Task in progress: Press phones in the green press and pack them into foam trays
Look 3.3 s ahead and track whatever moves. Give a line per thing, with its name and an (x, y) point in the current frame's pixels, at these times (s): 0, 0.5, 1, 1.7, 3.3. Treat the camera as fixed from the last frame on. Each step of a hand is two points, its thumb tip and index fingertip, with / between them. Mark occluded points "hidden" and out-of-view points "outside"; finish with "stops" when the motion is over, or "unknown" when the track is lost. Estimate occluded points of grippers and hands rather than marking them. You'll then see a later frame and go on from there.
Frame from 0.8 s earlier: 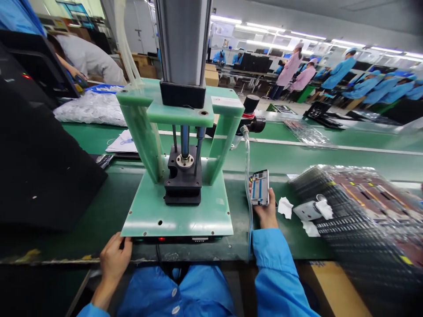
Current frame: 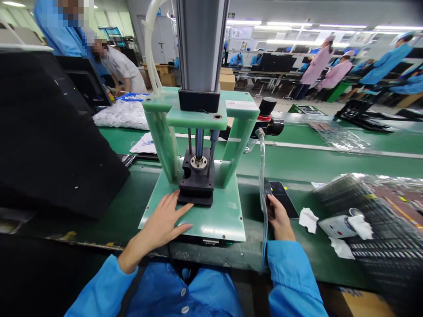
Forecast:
black phone with yellow tab: (268, 199) (265, 196) (263, 195) (264, 195) (199, 182)
left hand: (189, 223)/(191, 204) (188, 224)/(192, 204) (191, 223)/(194, 204) (192, 223)/(194, 205) (82, 288)/(96, 264)
right hand: (266, 197)/(266, 193) (265, 197)/(265, 193) (265, 198)/(267, 196) (266, 198)/(267, 195) (198, 181)/(203, 185)

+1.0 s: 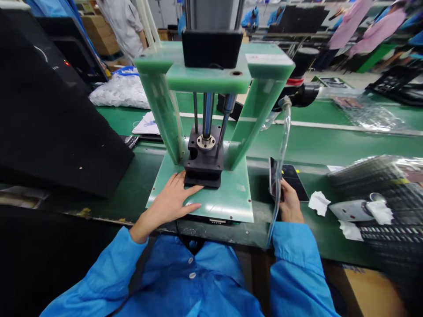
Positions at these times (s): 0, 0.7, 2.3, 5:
black phone with yellow tab: (273, 178) (273, 178) (206, 165) hidden
left hand: (198, 204)/(201, 186) (199, 204)/(200, 187) (98, 259)/(108, 239) (119, 226)/(129, 226)
right hand: (276, 181)/(278, 179) (276, 181)/(278, 178) (204, 163)/(210, 167) (288, 182)/(297, 176)

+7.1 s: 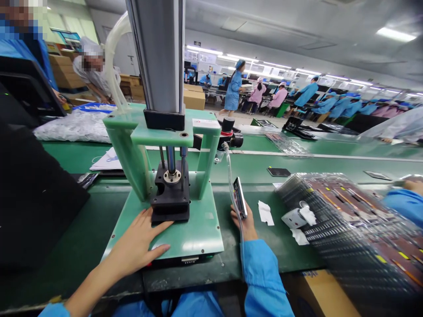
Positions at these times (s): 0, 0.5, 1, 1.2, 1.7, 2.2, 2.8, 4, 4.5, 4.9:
black phone with yellow tab: (240, 198) (236, 197) (234, 200) (233, 199) (252, 203) (251, 208) (248, 208) (245, 210) (231, 207) (243, 200)
right hand: (240, 199)/(238, 200) (236, 199)/(236, 196) (234, 200)/(233, 196) (233, 201)/(233, 197) (252, 207)/(252, 210) (252, 215)/(249, 212) (247, 218)/(246, 210) (243, 219)/(244, 210) (233, 211)/(233, 205) (241, 205)/(241, 201)

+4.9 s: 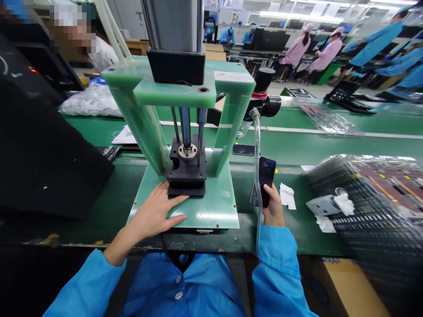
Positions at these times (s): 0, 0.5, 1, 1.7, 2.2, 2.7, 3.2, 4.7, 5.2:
black phone with yellow tab: (265, 181) (266, 182) (269, 182) (250, 186) (242, 188) (243, 189) (244, 189) (259, 181) (256, 181)
right hand: (263, 186)/(262, 181) (266, 186)/(265, 182) (268, 187)/(268, 186) (251, 187)/(251, 180) (242, 189)/(246, 186) unknown

